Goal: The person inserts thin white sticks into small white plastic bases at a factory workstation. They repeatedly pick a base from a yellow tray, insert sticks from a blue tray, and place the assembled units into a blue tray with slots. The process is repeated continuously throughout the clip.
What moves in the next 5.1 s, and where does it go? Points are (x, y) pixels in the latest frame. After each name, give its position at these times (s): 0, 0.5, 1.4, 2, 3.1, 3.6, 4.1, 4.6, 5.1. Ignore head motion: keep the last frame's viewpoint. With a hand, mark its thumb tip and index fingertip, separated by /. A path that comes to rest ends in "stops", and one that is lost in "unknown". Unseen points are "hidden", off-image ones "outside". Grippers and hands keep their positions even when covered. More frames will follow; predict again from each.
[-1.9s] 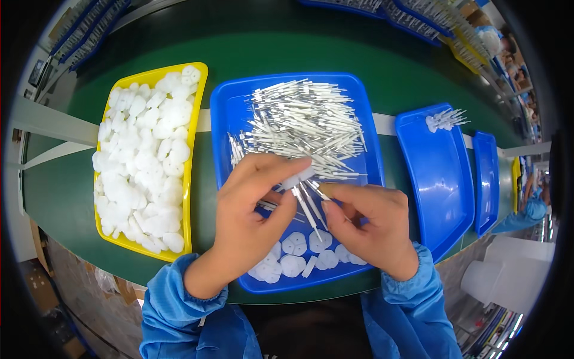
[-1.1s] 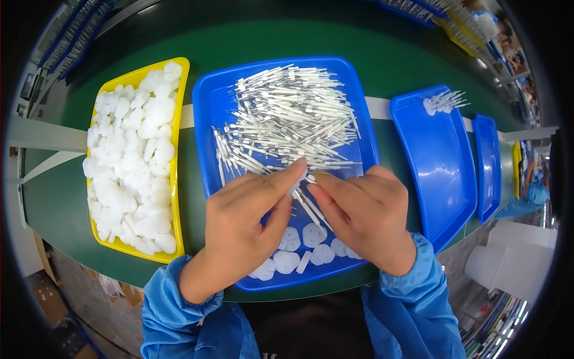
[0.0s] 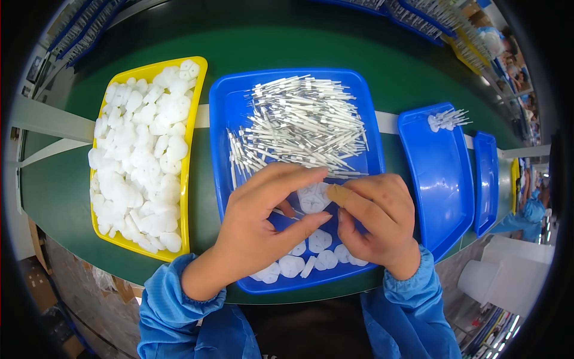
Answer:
white plastic base with sticks: (313, 197) (322, 209) (334, 224) (336, 220) (427, 124) (429, 137) stops
white plastic base: hidden hidden hidden hidden hidden hidden hidden (262, 214) (254, 188)
left hand: (317, 219)/(325, 174) (320, 223)/(331, 182) (325, 229)/(351, 191) (315, 224)/(332, 208) (279, 212)/(277, 208) (275, 219)/(269, 219) (284, 221)/(287, 190) (261, 224)/(264, 202) (244, 187)/(243, 174)
right hand: (343, 212)/(328, 192) (346, 221)/(328, 206) (340, 223)/(341, 203) (347, 224)/(346, 210) (424, 144)/(424, 134) (445, 143)/(449, 141) (441, 155)/(441, 151) (296, 193)/(297, 180) (309, 185)/(316, 180)

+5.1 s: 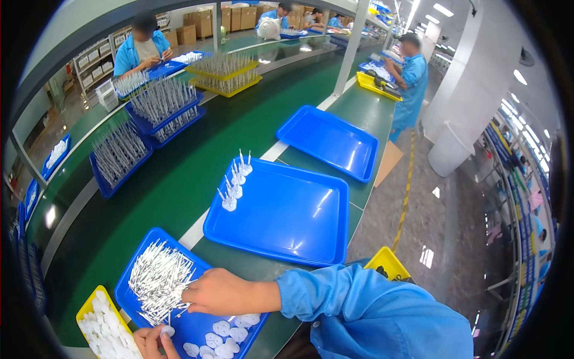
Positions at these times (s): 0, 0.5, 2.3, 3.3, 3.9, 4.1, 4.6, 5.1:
white plastic base: (168, 331) (161, 316) (172, 312) (181, 314) (181, 314) (181, 314) (177, 318) (180, 313)
thin white stick: hidden hidden (182, 309) (182, 309) (185, 317) (185, 319) (188, 325) (202, 328)
left hand: (162, 334)/(158, 329) (162, 317)/(157, 305) (182, 317)/(164, 302) (191, 322)/(170, 305) (194, 322)/(168, 306) (192, 322)/(168, 305) (188, 324)/(171, 310) (184, 320)/(172, 304)
right hand: (194, 307)/(196, 301) (176, 318)/(174, 312) (190, 312)/(178, 305) (187, 312)/(182, 307) (207, 315)/(182, 314) (209, 315)/(185, 316) (213, 305)/(204, 305) (204, 309)/(188, 308)

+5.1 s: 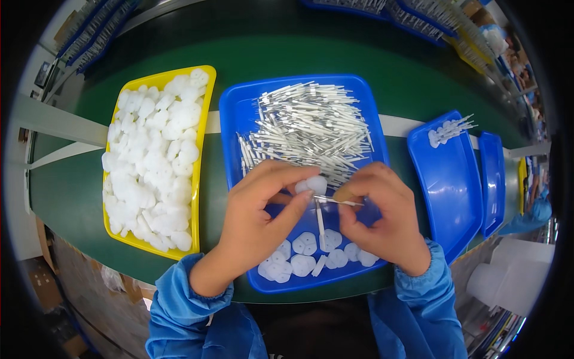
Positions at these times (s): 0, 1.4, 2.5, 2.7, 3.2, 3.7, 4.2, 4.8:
white plastic base: (311, 186) (312, 191) (319, 193) (320, 197) (320, 196) (328, 204) (327, 203) (304, 190)
thin white stick: (321, 226) (328, 218) hidden hidden hidden hidden hidden (308, 224)
thin white stick: (339, 202) (326, 190) (334, 197) hidden hidden hidden hidden (322, 221)
left hand: (303, 196)/(313, 168) (301, 202)/(318, 173) (315, 216)/(316, 176) (318, 218)/(321, 178) (317, 218)/(324, 175) (317, 219)/(329, 183) (316, 217)/(332, 184) (302, 203)/(309, 180)
right hand: (344, 207)/(340, 194) (326, 200)/(334, 195) (334, 205)/(337, 189) (343, 213)/(338, 191) (345, 217)/(332, 198) (351, 223)/(338, 207) (350, 224)/(335, 213) (349, 208)/(346, 196)

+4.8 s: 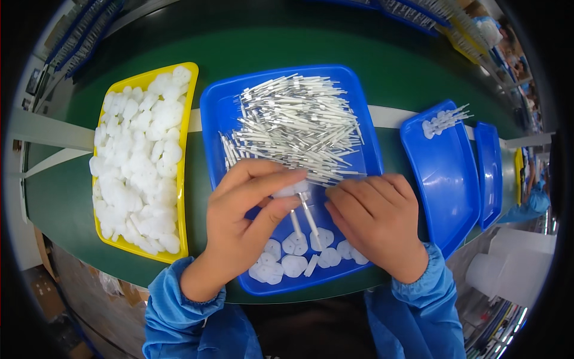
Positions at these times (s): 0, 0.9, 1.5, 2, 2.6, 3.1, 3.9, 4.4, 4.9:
white plastic base: (291, 188) (279, 186) (288, 214) (289, 215) hidden hidden (293, 215) (295, 195) (295, 191)
thin white stick: (296, 223) (275, 219) (278, 244) (278, 242) (278, 251) hidden hidden (292, 230) (307, 224)
thin white stick: (310, 219) (295, 214) (292, 240) (293, 240) (293, 244) (292, 247) (298, 241) (310, 231) (313, 223)
thin white stick: hidden hidden (349, 195) (358, 193) (329, 211) (315, 223) (346, 212) (331, 211) (319, 201)
left hand: (288, 201)/(295, 177) (268, 190)/(286, 169) (293, 208)/(299, 191) (292, 209)/(293, 186) (300, 230)/(302, 203) (302, 234)/(301, 212) (289, 219)/(300, 190) (281, 219)/(299, 169) (280, 208)/(299, 174)
right hand: (340, 204)/(335, 192) (324, 195)/(321, 188) (361, 205)/(366, 195) (358, 203)/(358, 184) (346, 214)/(345, 199) (324, 229)/(329, 217) (337, 217)/(337, 207) (322, 217)/(325, 203) (314, 214)/(322, 202)

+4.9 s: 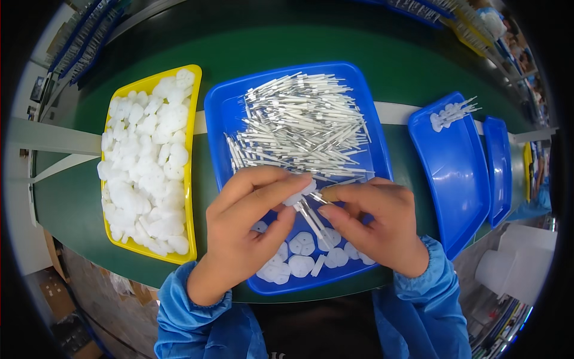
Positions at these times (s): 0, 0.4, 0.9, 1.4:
white plastic base: (300, 191) (305, 190) (308, 196) (312, 198)
thin white stick: (313, 224) (320, 224) (321, 223) (326, 225)
thin white stick: (319, 223) (325, 221) (327, 222) (331, 222)
thin white stick: (326, 201) (334, 204) (325, 196) (343, 203)
left hand: (286, 208)/(304, 174) (288, 207)/(305, 176) (293, 211)/(310, 181) (298, 214)/(314, 183)
right hand: (321, 214)/(329, 201) (320, 207)/(330, 198) stops

